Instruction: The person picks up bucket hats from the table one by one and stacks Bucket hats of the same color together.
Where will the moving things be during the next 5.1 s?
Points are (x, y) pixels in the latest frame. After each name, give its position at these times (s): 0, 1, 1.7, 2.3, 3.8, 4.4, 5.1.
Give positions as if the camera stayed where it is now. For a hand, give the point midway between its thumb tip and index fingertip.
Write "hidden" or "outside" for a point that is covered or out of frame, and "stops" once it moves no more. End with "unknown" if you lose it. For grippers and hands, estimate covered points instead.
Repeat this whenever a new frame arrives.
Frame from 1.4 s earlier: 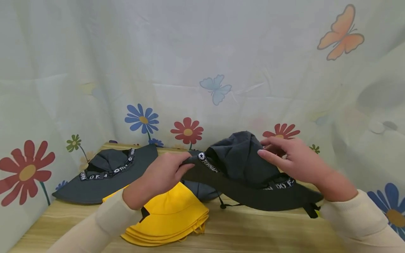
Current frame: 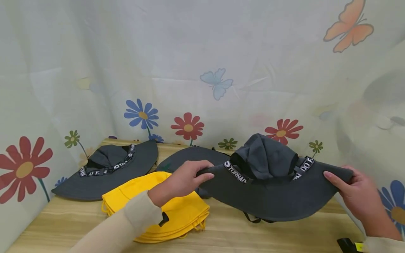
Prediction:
dark grey bucket hat: (272, 180) (269, 214) (264, 215) (268, 214) (260, 216) stops
dark grey bucket hat: (190, 157) (190, 157) (190, 157) (190, 157) (190, 157) (190, 157) (196, 169)
left hand: (218, 175) (224, 194) (226, 193) (222, 195) (197, 200) (181, 206) (182, 207)
right hand: (325, 174) (312, 196) (269, 194) (258, 213) (252, 209) (252, 203) (229, 178)

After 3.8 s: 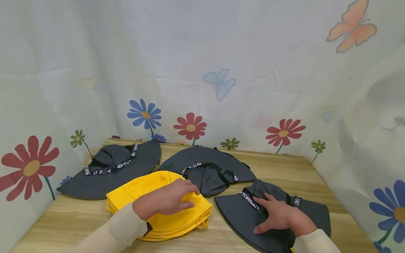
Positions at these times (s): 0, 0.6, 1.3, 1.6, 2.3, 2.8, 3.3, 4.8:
dark grey bucket hat: (206, 169) (206, 169) (203, 169) (201, 169) (200, 167) (220, 148) (234, 141) (243, 144)
left hand: (200, 200) (183, 205) (184, 206) unknown
right hand: (254, 209) (255, 203) (232, 178) (229, 176) (233, 164) (250, 140) (264, 132) (284, 142)

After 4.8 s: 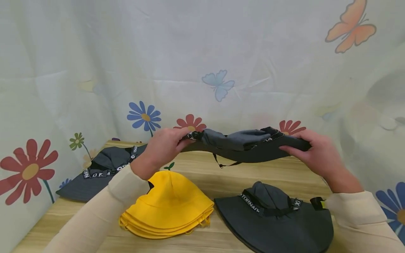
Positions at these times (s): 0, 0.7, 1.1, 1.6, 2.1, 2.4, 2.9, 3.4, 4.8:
dark grey bucket hat: (242, 145) (284, 152) (283, 179) (277, 212) (274, 216) (272, 215) (271, 213) (271, 206) (271, 189)
stack of yellow bucket hats: (166, 204) (166, 204) (166, 204) (166, 204) (166, 204) (166, 204) (163, 202) (175, 197) (191, 187)
left hand: (198, 139) (220, 149) (228, 170) (228, 190) (227, 197) (214, 193) (180, 205) (191, 202) (181, 178)
right hand: (283, 144) (343, 150) (339, 171) (321, 185) (318, 199) (303, 192) (263, 219) (262, 209) unknown

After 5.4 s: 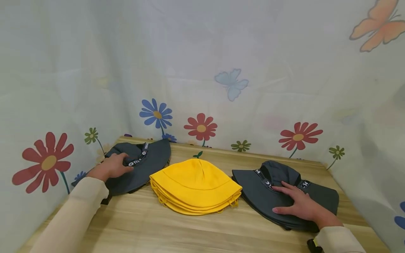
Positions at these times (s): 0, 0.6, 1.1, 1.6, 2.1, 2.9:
dark grey bucket hat: (130, 166) (131, 166) (129, 167) (131, 159) (140, 136) (181, 114)
left hand: (135, 162) (120, 165) (112, 165) (116, 157) (119, 142) (148, 126)

